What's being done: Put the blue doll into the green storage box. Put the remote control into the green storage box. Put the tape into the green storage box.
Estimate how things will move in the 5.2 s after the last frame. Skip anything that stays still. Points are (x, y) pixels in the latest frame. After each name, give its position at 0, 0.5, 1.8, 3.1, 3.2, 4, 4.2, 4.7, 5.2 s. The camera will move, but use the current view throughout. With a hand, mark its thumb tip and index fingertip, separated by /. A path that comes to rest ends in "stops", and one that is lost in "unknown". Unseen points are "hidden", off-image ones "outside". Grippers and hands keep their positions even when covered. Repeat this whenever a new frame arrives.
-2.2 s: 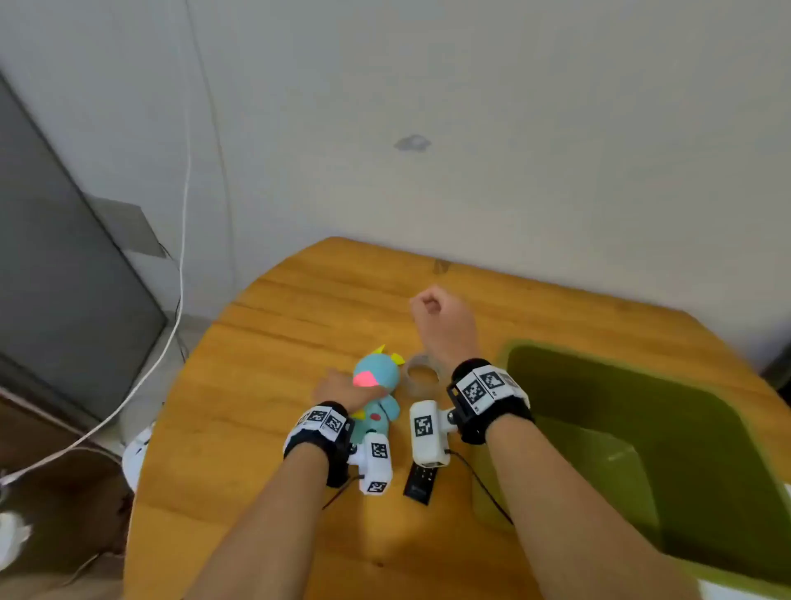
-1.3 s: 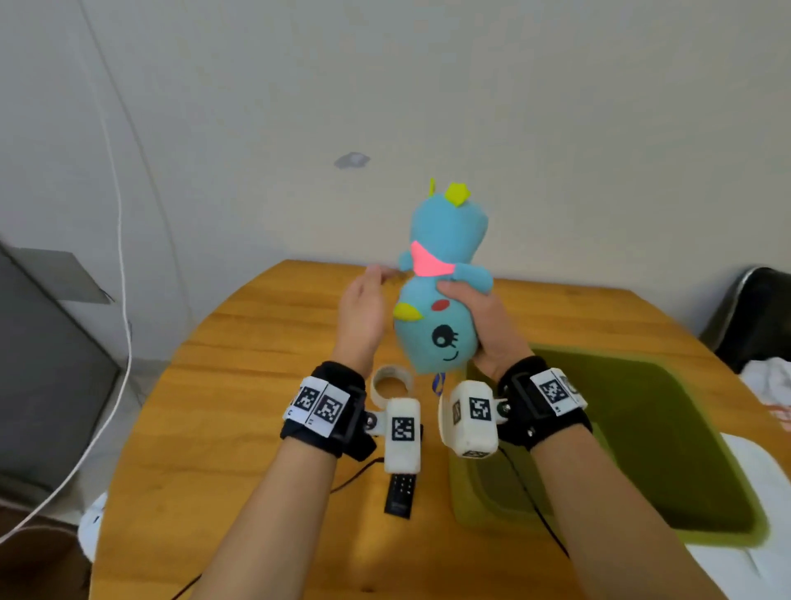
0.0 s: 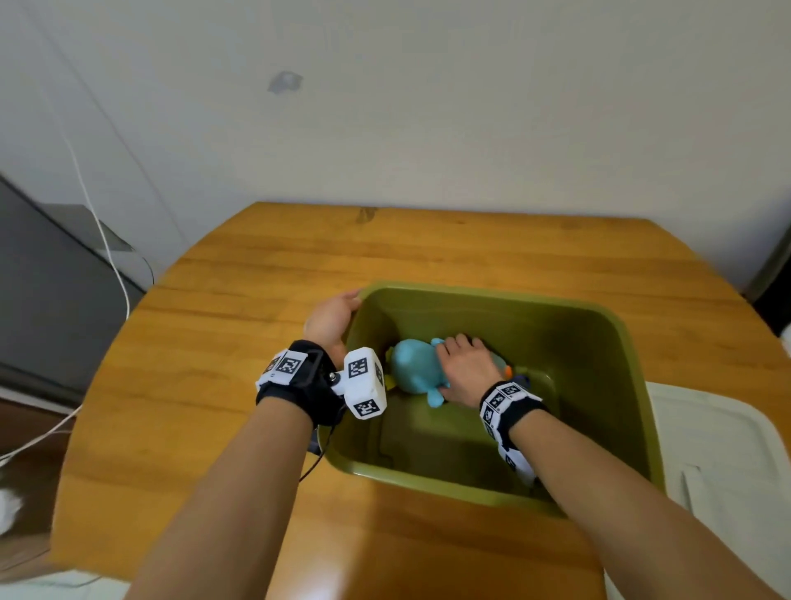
black remote control: (315, 442) (315, 442) (294, 313) (404, 430) (404, 430) (424, 431) stops
roll of clear tape: (328, 329) (328, 329) (328, 329) (328, 329) (328, 329) (328, 329) (328, 329) (330, 328) (299, 272)
left hand: (355, 304)/(360, 293) (354, 304)/(365, 297) (287, 294)/(280, 291) (358, 309)/(363, 309) (357, 308)/(364, 308) (290, 321)/(303, 321) (316, 315)/(299, 315) (340, 339)/(329, 308) (296, 256)/(300, 263)
right hand: (441, 391)/(446, 352) (439, 360)/(459, 346) (313, 272)/(337, 269) (416, 449)/(418, 418) (417, 448)/(417, 418) (410, 318)/(418, 331) (432, 270)/(433, 282) (463, 273)/(456, 283) (426, 259)/(417, 267)

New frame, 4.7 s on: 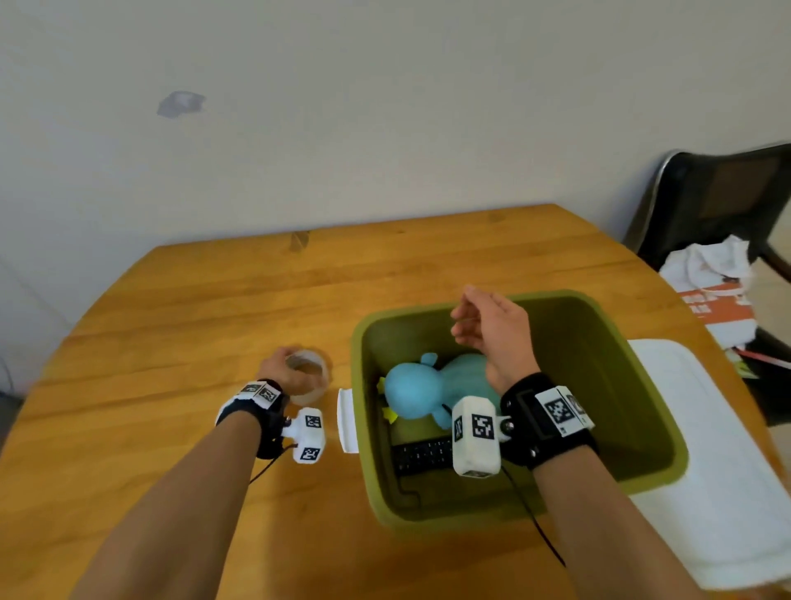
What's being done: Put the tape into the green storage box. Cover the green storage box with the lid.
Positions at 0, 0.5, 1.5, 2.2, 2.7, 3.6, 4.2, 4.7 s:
roll of clear tape: (305, 375) (273, 326) (500, 345) (539, 443) (529, 426) stops
left hand: (324, 384)/(297, 353) (273, 310)/(268, 314) (370, 328)/(388, 346) (351, 339)/(365, 357) (340, 338)/(336, 356) (346, 341)/(354, 355) (584, 289)/(557, 286) (630, 322)/(589, 292)
right hand: (466, 290)/(462, 301) (433, 284)/(425, 294) (493, 377)/(474, 312) (556, 461)/(502, 423) (509, 444)/(496, 366) (499, 312)/(512, 317) (783, 278)/(769, 294) (676, 394)/(681, 398)

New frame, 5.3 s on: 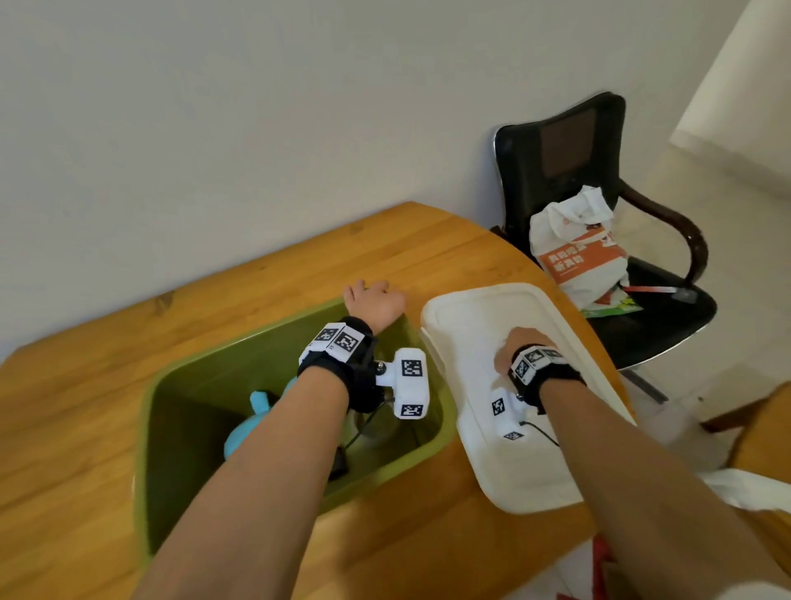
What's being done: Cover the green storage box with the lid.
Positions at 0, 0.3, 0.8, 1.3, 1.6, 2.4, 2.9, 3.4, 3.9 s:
white plastic box lid: (522, 390) (516, 300) (273, 373) (270, 420) (274, 422) (288, 420) stops
left hand: (400, 302)/(391, 287) (348, 277)/(350, 273) (105, 317)/(132, 326) (140, 438)/(160, 431) (144, 437)/(162, 439) (162, 446)/(159, 458) (150, 448)/(140, 464) (155, 448)/(150, 468) (159, 448)/(152, 465)
right hand: (508, 356)/(513, 355) (495, 264)/(511, 262) (283, 348)/(277, 322) (277, 403)/(261, 393) (280, 402)/(257, 395) (279, 339)/(287, 322) (386, 349)/(423, 340) (391, 349)/(424, 347) (393, 348)/(425, 344)

